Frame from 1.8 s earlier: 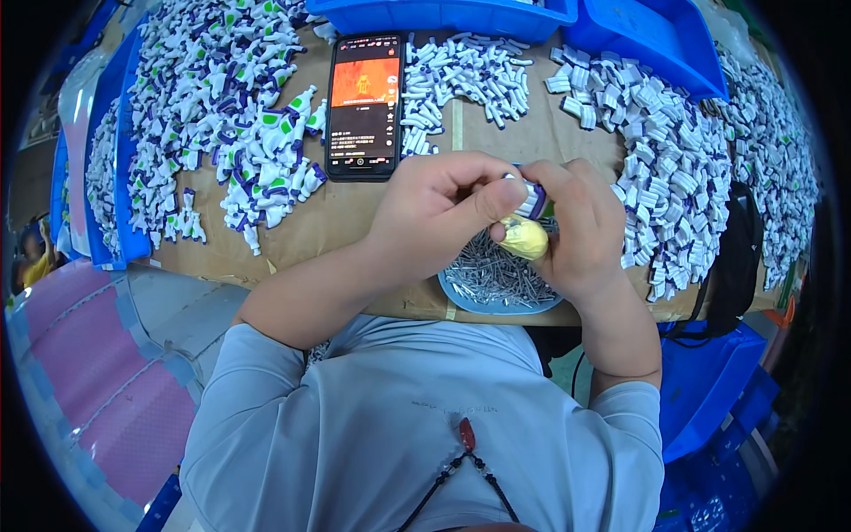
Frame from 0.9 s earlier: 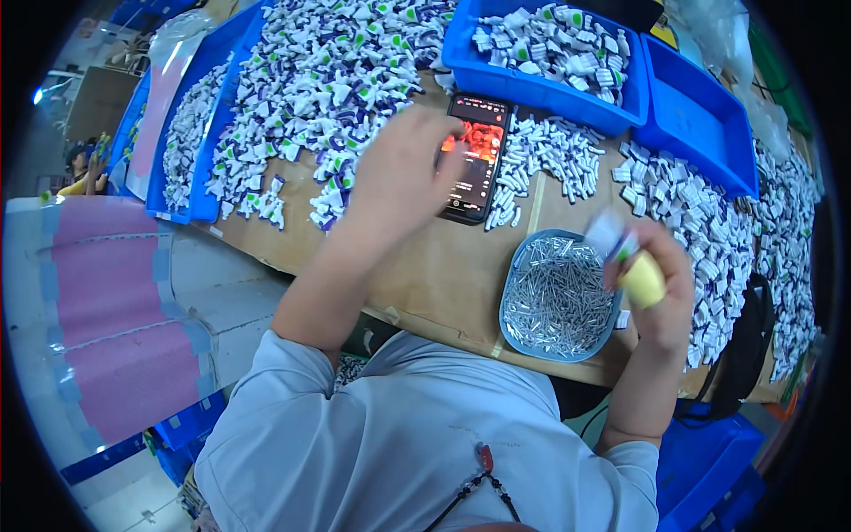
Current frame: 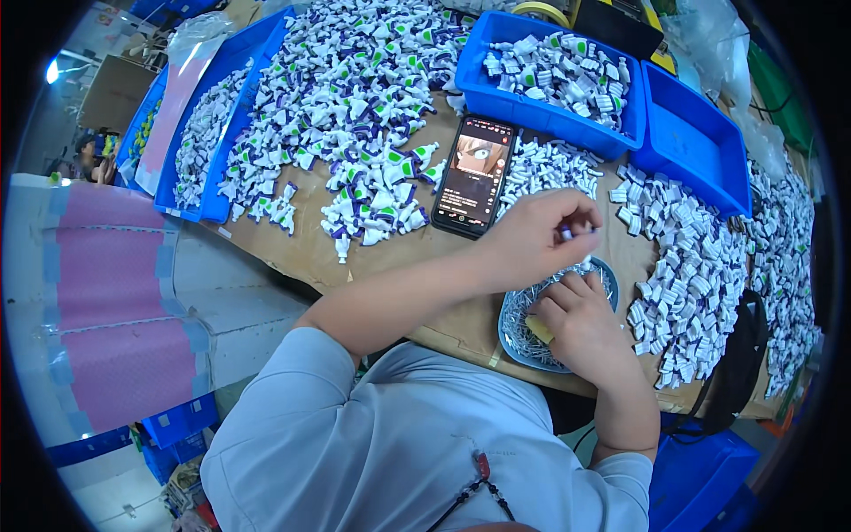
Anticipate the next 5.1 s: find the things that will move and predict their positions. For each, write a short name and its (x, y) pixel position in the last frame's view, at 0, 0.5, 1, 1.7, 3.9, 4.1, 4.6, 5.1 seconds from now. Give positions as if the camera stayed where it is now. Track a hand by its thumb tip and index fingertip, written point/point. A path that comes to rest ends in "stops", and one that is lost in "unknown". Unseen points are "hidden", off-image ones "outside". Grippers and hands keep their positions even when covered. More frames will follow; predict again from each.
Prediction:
white toy torso with green and purple markings: (580, 239) (584, 245) (582, 233) (587, 243) (632, 214) (626, 225) (609, 254) (585, 290)
left hand: (587, 240)/(587, 230) (572, 257)/(575, 236) (568, 250)/(568, 228) (569, 262)/(575, 240) (549, 213)/(564, 203) (547, 218)/(561, 205) (552, 211)/(559, 205) (572, 251)/(573, 253)
right hand: (556, 330)/(541, 313) (551, 325)/(538, 300) (550, 329)/(544, 312) (585, 295)/(593, 277) (619, 243)/(644, 199) (617, 247)/(639, 201) (619, 247)/(644, 201) (565, 308)/(588, 258)

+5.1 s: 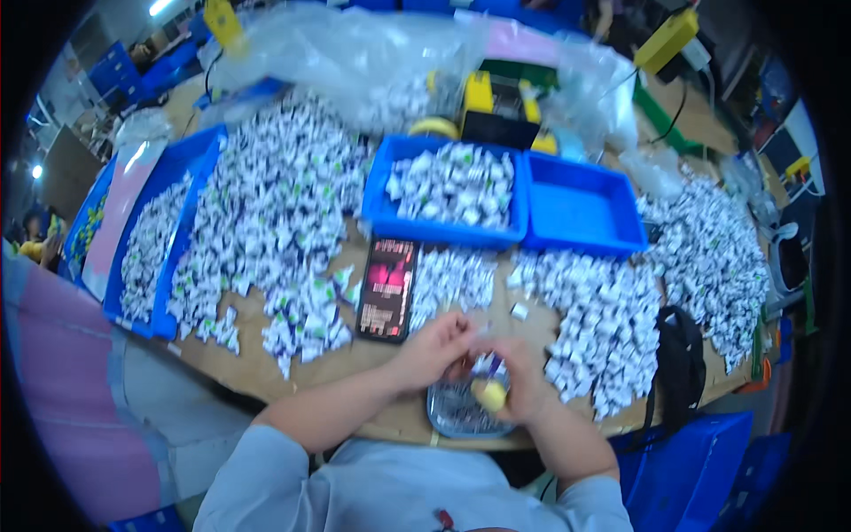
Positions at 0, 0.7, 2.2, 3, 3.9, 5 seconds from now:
white toy torso with green and purple markings: (489, 363) (480, 341) (485, 341) (487, 342) (488, 349) (490, 372)
white ribbed plastic toy part: hidden (482, 322) (469, 329) hidden (472, 345) (476, 374)
slim white toy limb with purple tip: hidden hidden (446, 339) hidden (472, 351) (474, 382)
left hand: (474, 333)/(477, 335) (469, 334)/(471, 325) (463, 338)/(468, 323) (461, 346)/(475, 337) (469, 334)/(471, 340) (475, 366)/(474, 381)
right hand: (478, 380)/(483, 339) (485, 350)/(480, 319) (489, 354)/(487, 334) (481, 352)/(481, 330) (466, 371)/(473, 334) (466, 412)/(472, 357)

